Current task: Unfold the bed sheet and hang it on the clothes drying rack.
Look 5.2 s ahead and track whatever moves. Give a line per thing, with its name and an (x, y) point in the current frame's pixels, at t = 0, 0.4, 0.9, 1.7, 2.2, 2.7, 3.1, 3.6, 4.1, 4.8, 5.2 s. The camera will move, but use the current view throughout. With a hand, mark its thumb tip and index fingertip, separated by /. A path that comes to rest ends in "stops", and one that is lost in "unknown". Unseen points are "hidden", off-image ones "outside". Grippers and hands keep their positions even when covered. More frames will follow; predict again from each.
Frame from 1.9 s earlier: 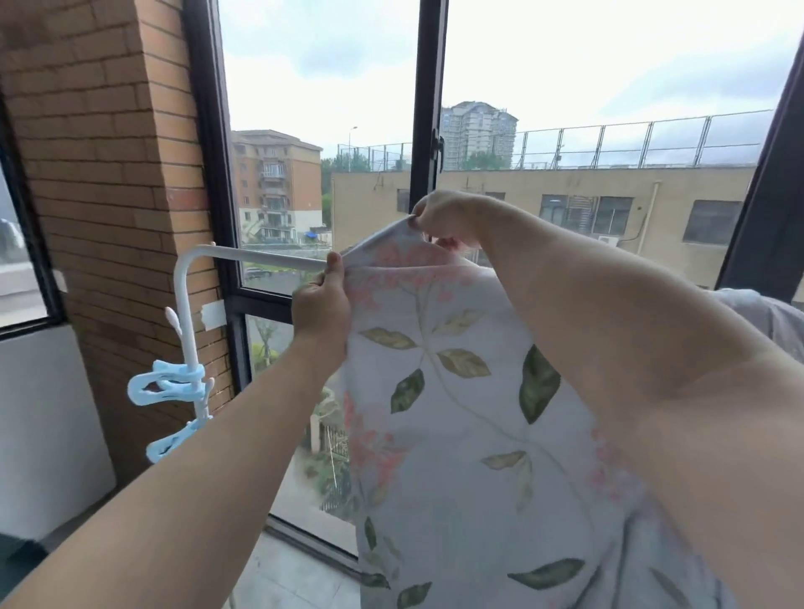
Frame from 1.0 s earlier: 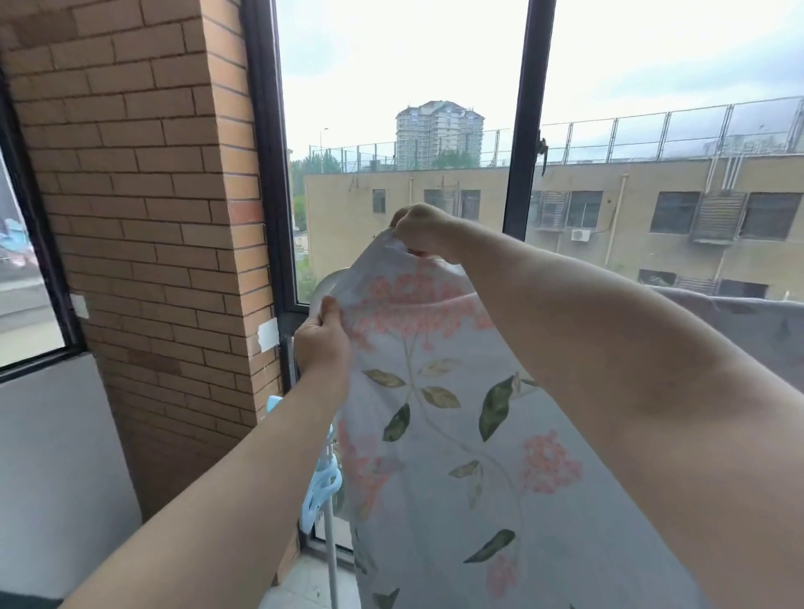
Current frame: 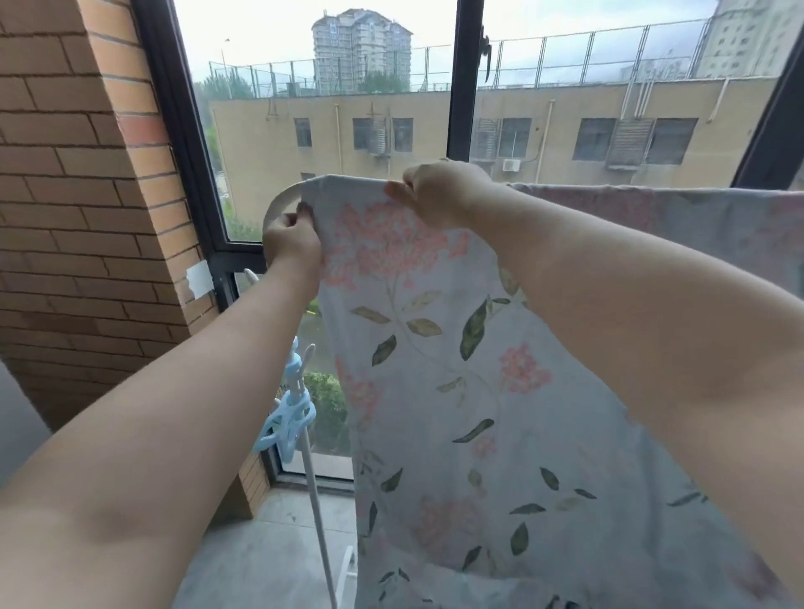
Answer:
floral bed sheet: (528, 408) (534, 396) (580, 409) (667, 434) (702, 402) (754, 379) (778, 412) (761, 463) outside outside (709, 366)
left hand: (302, 200)/(316, 221) (377, 332)/(368, 328) unknown
right hand: (396, 181)/(419, 189) (446, 244)/(451, 201) (621, 345)/(627, 322) outside outside outside outside outside outside outside outside

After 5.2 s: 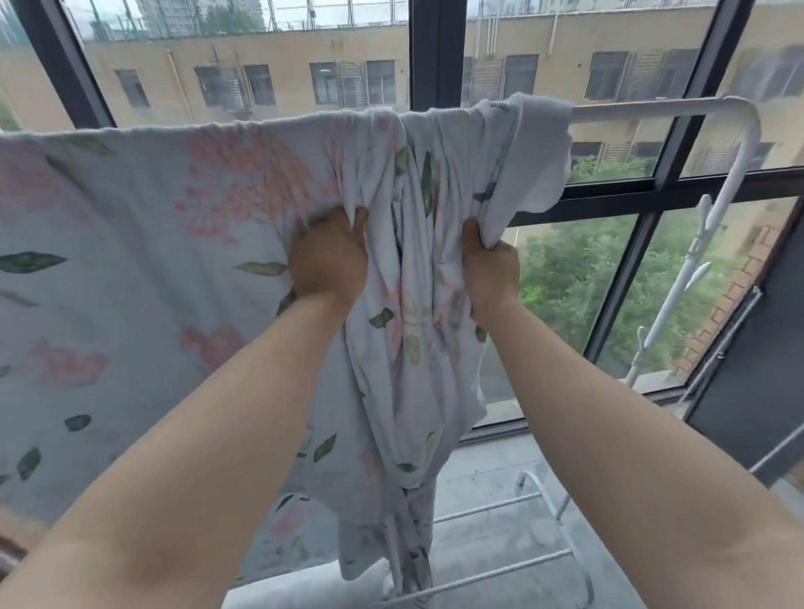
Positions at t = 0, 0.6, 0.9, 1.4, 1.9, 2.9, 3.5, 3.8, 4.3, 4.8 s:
floral bed sheet: (239, 326) (255, 322) (266, 322) (275, 328) (309, 318) (303, 373) (282, 377) (288, 373) (347, 445) (340, 413)
left hand: (359, 205)/(336, 227) (363, 262)/(340, 292) (346, 310)/(328, 338) (350, 336)/(328, 359) (353, 374)/(339, 407) (509, 325)/(526, 313) (501, 539)/(503, 537) (498, 422)/(503, 419) (500, 193)/(460, 180) (445, 139)/(436, 124)
right hand: (467, 220)/(463, 254) (457, 305)/(446, 330) (470, 307)/(460, 323) (470, 311)/(471, 314) (505, 347)/(505, 354) (525, 421)/(513, 408) (507, 250)/(484, 274) (528, 280)/(526, 333) (510, 330)/(529, 334) (483, 220)/(456, 257)

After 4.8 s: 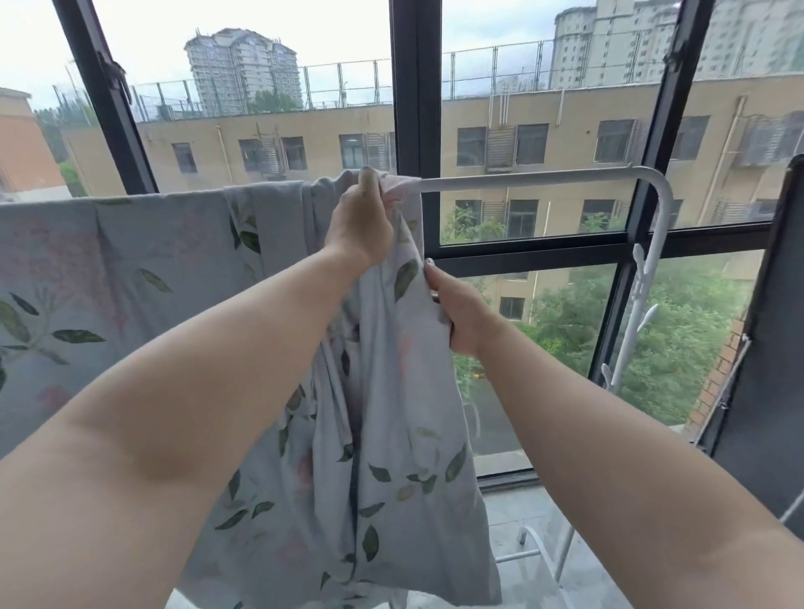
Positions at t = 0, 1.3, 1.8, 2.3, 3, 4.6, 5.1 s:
floral bed sheet: (295, 414) (294, 342) (328, 353) (336, 389) (318, 352) (308, 346) (298, 356)
left hand: (383, 201)/(377, 191) (284, 136)/(294, 128) (427, 178)/(419, 189) (418, 213)/(420, 216) (423, 322)/(429, 324) (346, 379)/(289, 368) (324, 461)/(308, 458)
right hand: (420, 261)/(402, 291) (434, 112)/(438, 119) (503, 175)/(487, 171) (499, 205)/(503, 224) (519, 318)/(526, 339) (513, 361)/(531, 364) (469, 437)/(486, 429)

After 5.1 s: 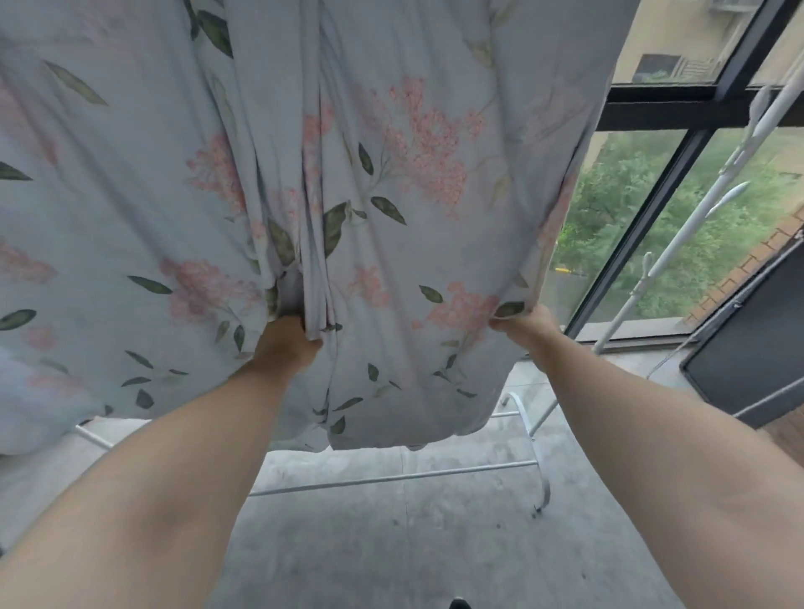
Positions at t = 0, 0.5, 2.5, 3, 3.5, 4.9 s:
floral bed sheet: (289, 220) (309, 290) (344, 360) (356, 374) (319, 330) (410, 209)
left hand: (322, 337)/(306, 332) (260, 444)/(265, 440) (298, 462)/(313, 470) (289, 471)/(303, 476) (336, 446)/(338, 451) outside
right hand: (481, 323)/(500, 317) (436, 412)/(439, 421) unknown

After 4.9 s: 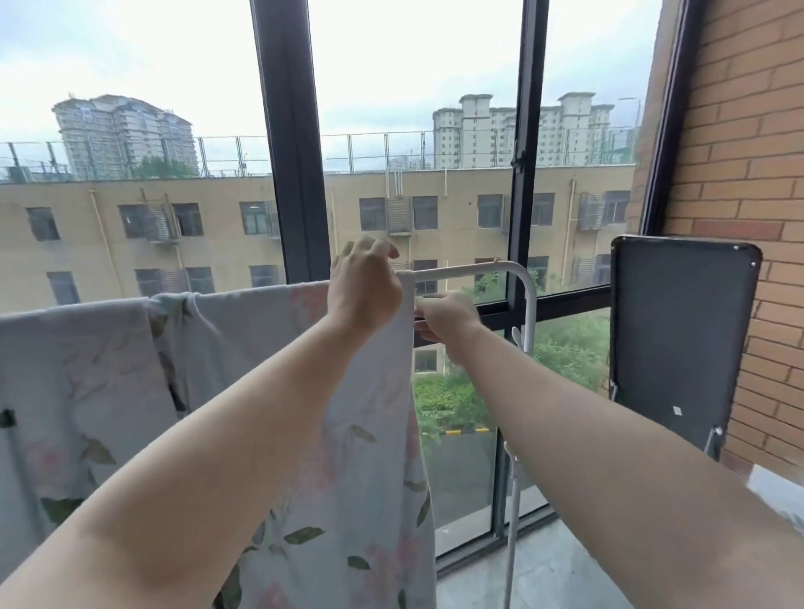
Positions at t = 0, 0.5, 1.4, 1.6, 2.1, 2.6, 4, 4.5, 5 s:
floral bed sheet: (270, 483) (312, 460) (313, 449) (316, 449) (346, 460) (349, 454) (351, 436) (356, 431) (389, 413)
left hand: (380, 265)/(391, 252) (358, 244)/(355, 251) (357, 243)/(354, 255) (362, 240)/(355, 264) (426, 255)/(410, 269) (417, 248)/(401, 261) (423, 258)/(414, 274) (423, 264)/(419, 270) (465, 269)/(467, 292)
right hand: (415, 309)/(414, 317) (393, 282)/(380, 299) (446, 249)/(446, 239) (443, 263)/(447, 254) (457, 270)/(460, 278) (445, 254)/(455, 249) (468, 249)/(468, 245) (467, 257)/(468, 261) (475, 283)/(475, 303)

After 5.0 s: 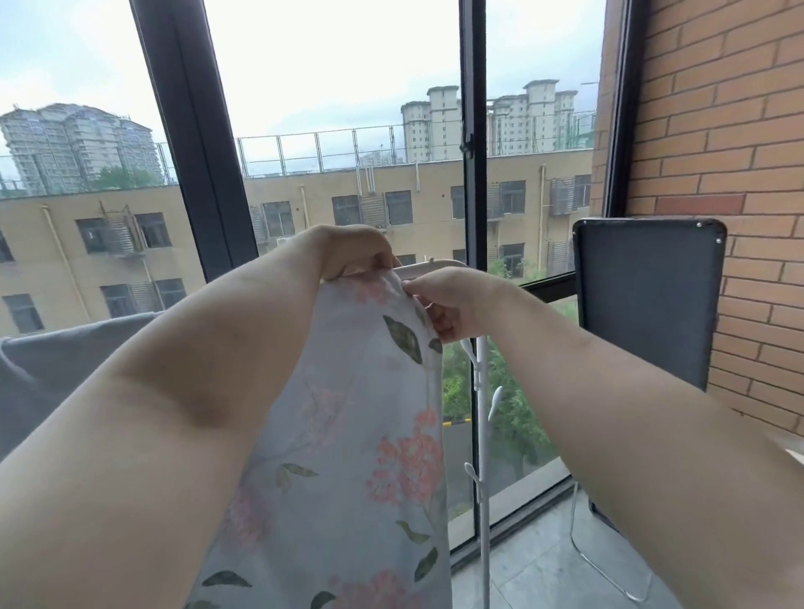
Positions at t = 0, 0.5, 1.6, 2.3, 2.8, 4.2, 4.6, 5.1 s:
floral bed sheet: (295, 465) (299, 445) (320, 413) (325, 399) (323, 416) (268, 553) outside outside
left hand: (385, 275)/(393, 301) (374, 265)/(370, 282) (394, 234)/(388, 229) (397, 260)/(400, 276) (426, 259)/(431, 259) (375, 315)/(351, 269) (259, 333)/(241, 282) (55, 345)/(34, 328)
right hand: (399, 291)/(401, 315) (404, 278)/(401, 294) (420, 229)/(417, 235) (428, 227)/(421, 234) (443, 289)/(445, 297) (453, 342)/(459, 324) (342, 320)/(343, 308) (198, 295)/(222, 308)

